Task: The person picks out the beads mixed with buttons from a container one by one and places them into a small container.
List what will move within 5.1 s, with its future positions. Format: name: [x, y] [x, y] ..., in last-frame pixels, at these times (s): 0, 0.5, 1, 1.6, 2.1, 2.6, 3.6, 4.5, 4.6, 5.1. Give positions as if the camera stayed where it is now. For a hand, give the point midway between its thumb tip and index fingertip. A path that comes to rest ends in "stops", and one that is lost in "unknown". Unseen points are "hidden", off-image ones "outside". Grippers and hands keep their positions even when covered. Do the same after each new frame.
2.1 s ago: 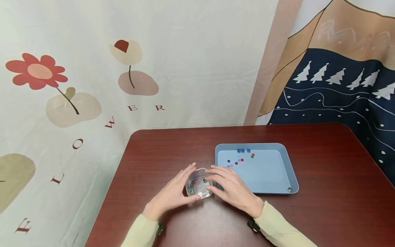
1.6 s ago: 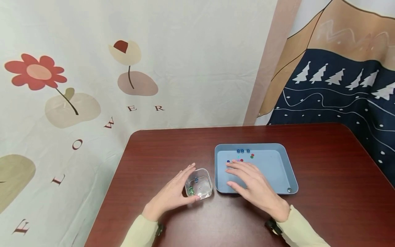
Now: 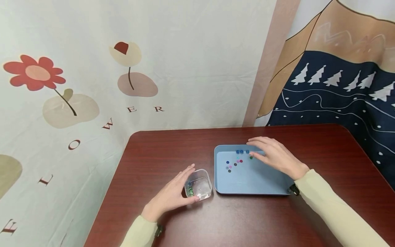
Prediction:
blue glass bead: [248, 152] [248, 152] [248, 152] [247, 153] [246, 156] [247, 159] [249, 161] [251, 154] [251, 155] [242, 165]
right hand: [244, 151] [239, 156] [241, 156] [242, 157] [242, 160] [241, 162] [244, 162] [246, 157] [246, 159] [237, 168]

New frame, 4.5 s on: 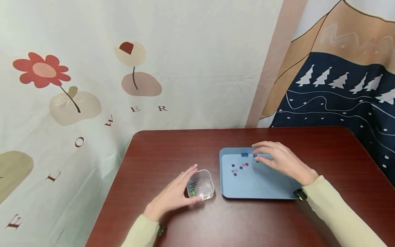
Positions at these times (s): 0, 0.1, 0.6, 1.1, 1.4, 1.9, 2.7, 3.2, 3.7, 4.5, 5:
blue glass bead: [254, 155] [255, 156] [245, 165] [226, 173] [213, 181] [206, 187] [201, 191] hidden hidden hidden hidden
right hand: [249, 158] [250, 160] [241, 169] [219, 176] [207, 184] [199, 190] [202, 187] [218, 179] [240, 160] stops

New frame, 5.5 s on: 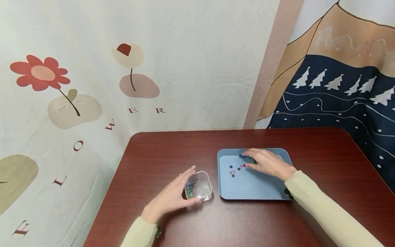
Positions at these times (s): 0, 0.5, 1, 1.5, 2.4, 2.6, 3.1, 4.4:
blue glass bead: [244, 156] [244, 156] [243, 157] [243, 158] [245, 162] [245, 160] [244, 158] [208, 188]
right hand: [239, 161] [240, 161] [239, 161] [239, 162] [240, 163] [240, 161] [239, 161] [204, 190]

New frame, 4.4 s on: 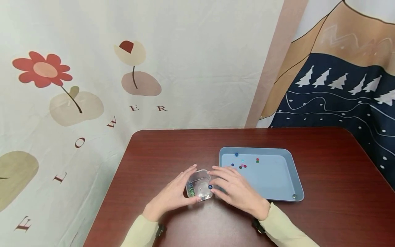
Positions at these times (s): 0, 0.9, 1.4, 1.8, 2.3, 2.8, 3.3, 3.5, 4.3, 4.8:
right hand: [205, 189] [199, 186] [205, 182] [216, 177] [231, 163] stops

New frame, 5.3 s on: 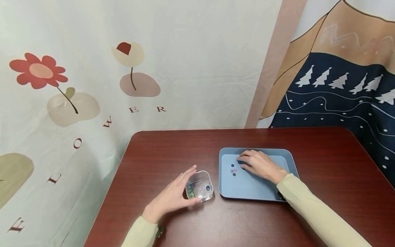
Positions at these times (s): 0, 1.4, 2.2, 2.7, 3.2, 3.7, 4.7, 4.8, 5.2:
blue glass bead: [239, 162] [239, 159] [229, 166] [214, 176] [207, 182] [199, 188] stops
right hand: [235, 163] [234, 162] [225, 169] [209, 178] [201, 185] [202, 185] [271, 180] [278, 183] [287, 196]

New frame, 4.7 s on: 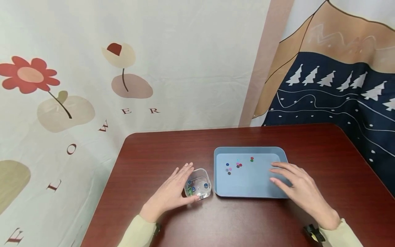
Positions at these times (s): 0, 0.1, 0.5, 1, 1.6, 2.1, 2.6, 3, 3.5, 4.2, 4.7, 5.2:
dark green glass bead: [288, 193] [288, 193] [288, 193] [288, 193] [288, 193] [288, 193] [288, 193] [288, 193] [288, 193] [288, 193] [265, 191] [258, 190]
right hand: [265, 178] [273, 180] [281, 193] [282, 202] [284, 195] [283, 196] [280, 185] [267, 175] [248, 171] [247, 183] [260, 189] [254, 187]

